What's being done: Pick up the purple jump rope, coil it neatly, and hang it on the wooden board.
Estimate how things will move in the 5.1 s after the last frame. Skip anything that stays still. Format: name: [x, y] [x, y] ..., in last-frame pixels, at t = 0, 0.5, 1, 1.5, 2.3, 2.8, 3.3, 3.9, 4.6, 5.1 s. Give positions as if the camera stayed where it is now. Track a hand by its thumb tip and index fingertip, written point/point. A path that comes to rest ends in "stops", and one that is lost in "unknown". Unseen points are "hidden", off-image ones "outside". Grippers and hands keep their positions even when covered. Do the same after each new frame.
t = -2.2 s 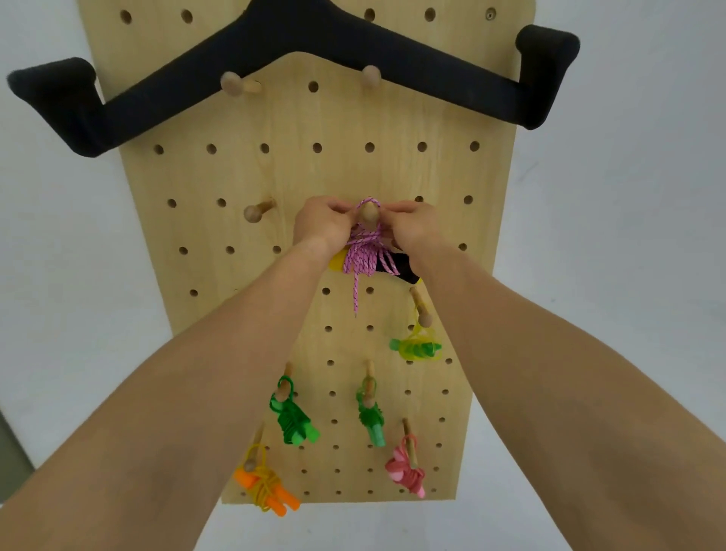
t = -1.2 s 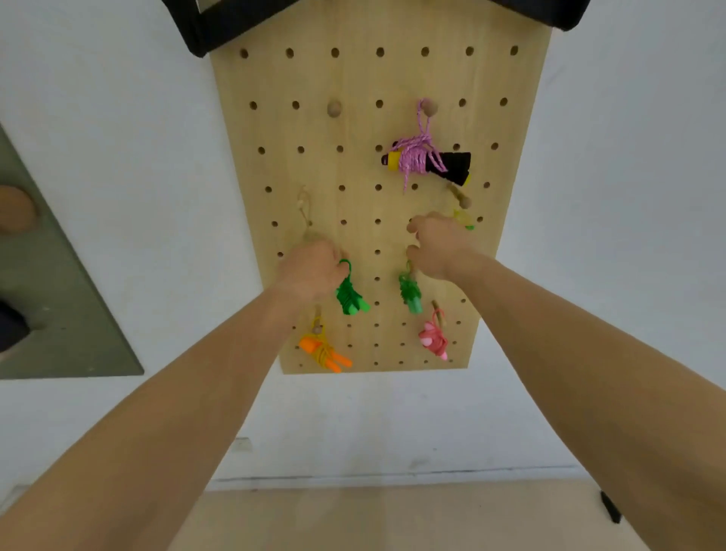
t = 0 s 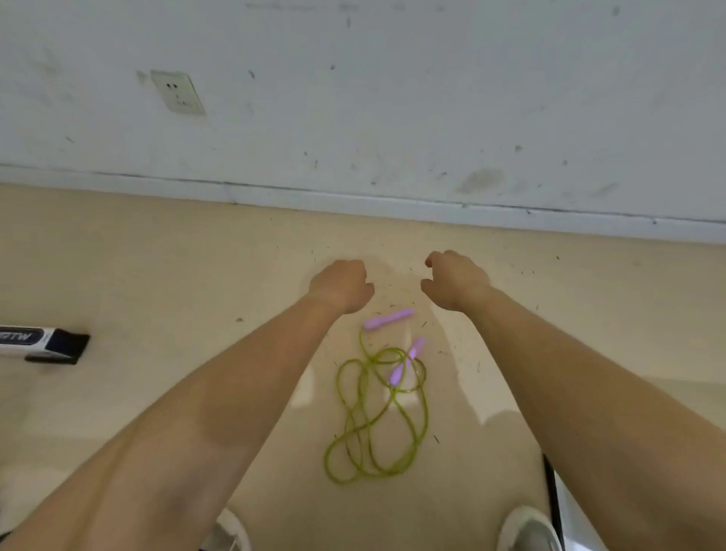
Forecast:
green jump rope with purple handles: [382, 392] [382, 392] [387, 391] [399, 372] [434, 355] [408, 355] [388, 314] [398, 317] [399, 402] [399, 433]
left hand: [369, 282]/[359, 276] [369, 354]/[359, 337] [375, 335]/[376, 319] [351, 300]/[349, 301] [380, 228]/[392, 239] [424, 321]/[433, 304] [395, 285]/[412, 277] [345, 278]/[323, 283] [417, 358]/[444, 385] [435, 402]/[438, 451]
right hand: [428, 279]/[431, 264] [421, 370]/[421, 363] [410, 350]/[414, 360] [468, 295]/[467, 304] [530, 177]/[484, 180] [410, 305]/[429, 288] [431, 271]/[404, 283] [423, 312]/[423, 352] [440, 369]/[440, 342] [438, 388]/[468, 377]

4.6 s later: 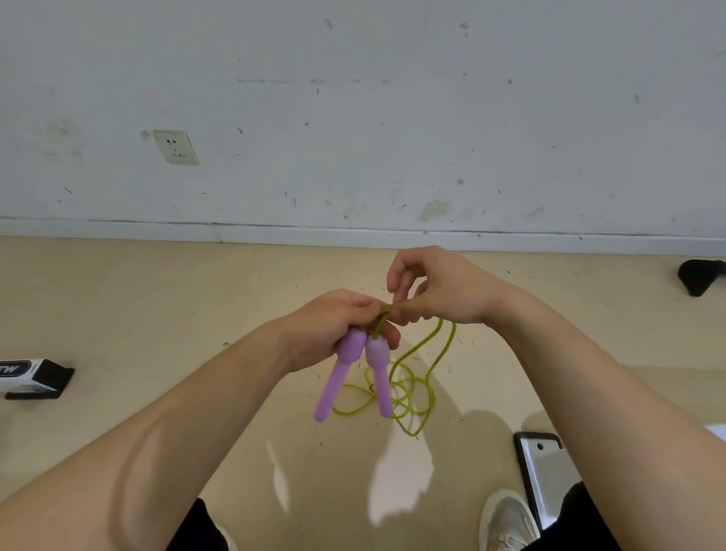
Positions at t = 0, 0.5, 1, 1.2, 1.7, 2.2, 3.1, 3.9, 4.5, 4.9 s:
green jump rope with purple handles: [370, 358] [370, 378] [363, 330] [352, 311] [362, 305] [345, 313] [335, 287] [343, 336] [349, 328] [344, 297]
left hand: [379, 310]/[400, 328] [391, 332]/[396, 368] [355, 276]/[372, 285] [333, 267]/[350, 268] [353, 279]/[365, 253] [336, 262]/[342, 245] [332, 272]/[318, 245] [342, 305]/[358, 270] [341, 291]/[357, 256] [317, 263]/[300, 243]
right hand: [395, 313]/[393, 292] [391, 317]/[413, 310] [371, 276]/[377, 301] [367, 288]/[355, 296] [365, 296]/[353, 310] [348, 320]/[327, 294] [331, 322]/[323, 294] [375, 333]/[384, 345] [374, 314]/[360, 330] [347, 343]/[336, 283]

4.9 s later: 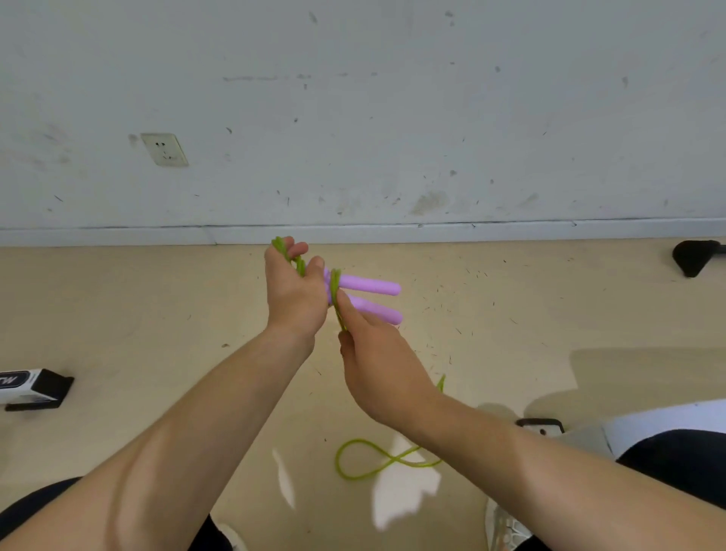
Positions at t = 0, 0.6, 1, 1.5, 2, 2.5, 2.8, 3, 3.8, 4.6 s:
green jump rope with purple handles: [340, 290] [335, 276] [344, 305] [344, 327] [340, 333] [341, 289] [339, 276] [337, 272] [351, 326] [336, 285]
left hand: [312, 258]/[293, 239] [335, 259]/[310, 249] [344, 290]/[341, 263] [350, 315]/[346, 265] [351, 320]/[344, 262] [331, 263]/[289, 225] [327, 255]/[290, 243] [325, 254]/[316, 250] [364, 312]/[359, 260] [330, 262]/[285, 232]
right hand: [345, 336]/[331, 276] [348, 315]/[330, 353] [378, 331]/[408, 337] [384, 332]/[419, 324] [371, 305]/[376, 315] [354, 318]/[338, 329] [337, 321]/[335, 328] [340, 315]/[343, 336] [375, 344]/[427, 324] [350, 306]/[326, 289]

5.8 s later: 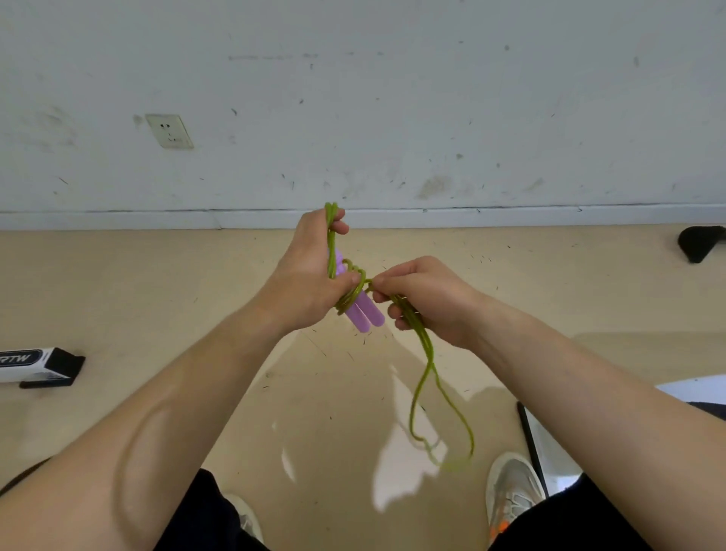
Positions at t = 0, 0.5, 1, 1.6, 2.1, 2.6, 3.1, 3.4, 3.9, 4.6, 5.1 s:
green jump rope with purple handles: [352, 290] [342, 247] [340, 255] [356, 307] [346, 297] [345, 251] [348, 257] [354, 273] [341, 257] [360, 275] [373, 294]
left hand: [356, 269]/[341, 210] [334, 224]/[286, 191] [333, 233]/[315, 232] [362, 284]/[360, 236] [352, 275]/[341, 213] [335, 222]/[284, 196] [334, 234]/[319, 229] [340, 242]/[322, 213] [324, 232]/[286, 207] [350, 261]/[311, 221] [380, 276]/[357, 223]
right hand: [378, 287]/[371, 297] [369, 279]/[350, 292] [361, 275]/[397, 308] [381, 307]/[402, 317] [379, 292]/[364, 304] [364, 286]/[343, 300] [382, 297]/[385, 308] [400, 287]/[431, 292] [406, 251]/[393, 269] [388, 284]/[385, 311] [407, 304]/[384, 317]

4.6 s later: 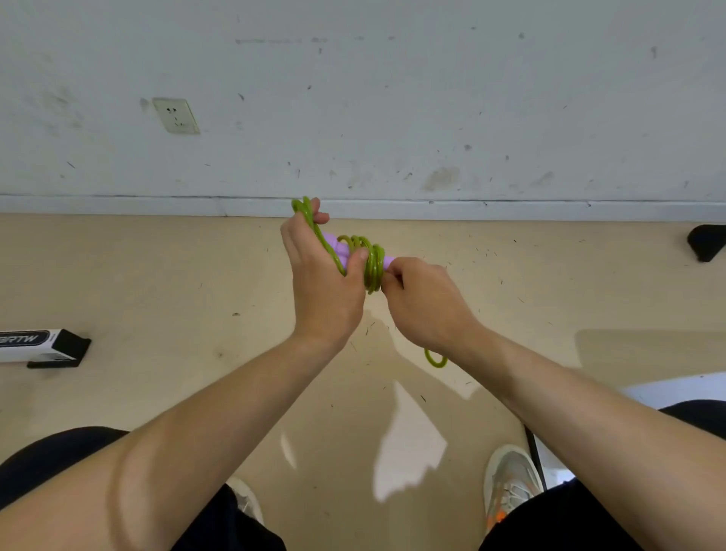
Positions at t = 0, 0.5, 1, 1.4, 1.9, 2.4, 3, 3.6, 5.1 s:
green jump rope with purple handles: [365, 261] [378, 280] [375, 284] [388, 294] [400, 299] [405, 296] [399, 306] [410, 314] [386, 284]
left hand: [356, 248]/[318, 206] [385, 263]/[364, 208] [381, 266]/[352, 213] [393, 273]/[372, 227] [411, 276]/[385, 210] [376, 233]/[397, 238] [359, 277]/[377, 258] [367, 282]/[356, 271] [354, 242]/[361, 246]
right hand: [393, 272]/[390, 298] [412, 291]/[389, 303] [371, 264]/[381, 283] [400, 235]/[381, 248] [412, 216]/[411, 257] [414, 224]/[426, 258] [386, 239]/[403, 276] [382, 247]/[400, 283] [377, 278]/[390, 274]

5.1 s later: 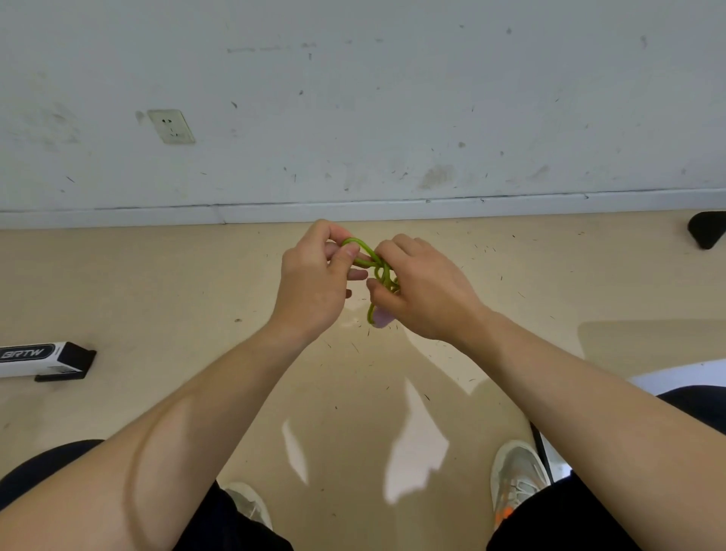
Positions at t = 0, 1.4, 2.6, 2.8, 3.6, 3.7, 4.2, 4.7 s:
green jump rope with purple handles: [381, 284] [380, 314] [347, 129] outside hidden hidden hidden hidden
left hand: [347, 243]/[354, 247] [351, 242]/[356, 249] [325, 75]/[326, 83] outside unknown
right hand: [371, 279]/[385, 274] [364, 293]/[370, 298] [346, 85]/[348, 81] outside unknown

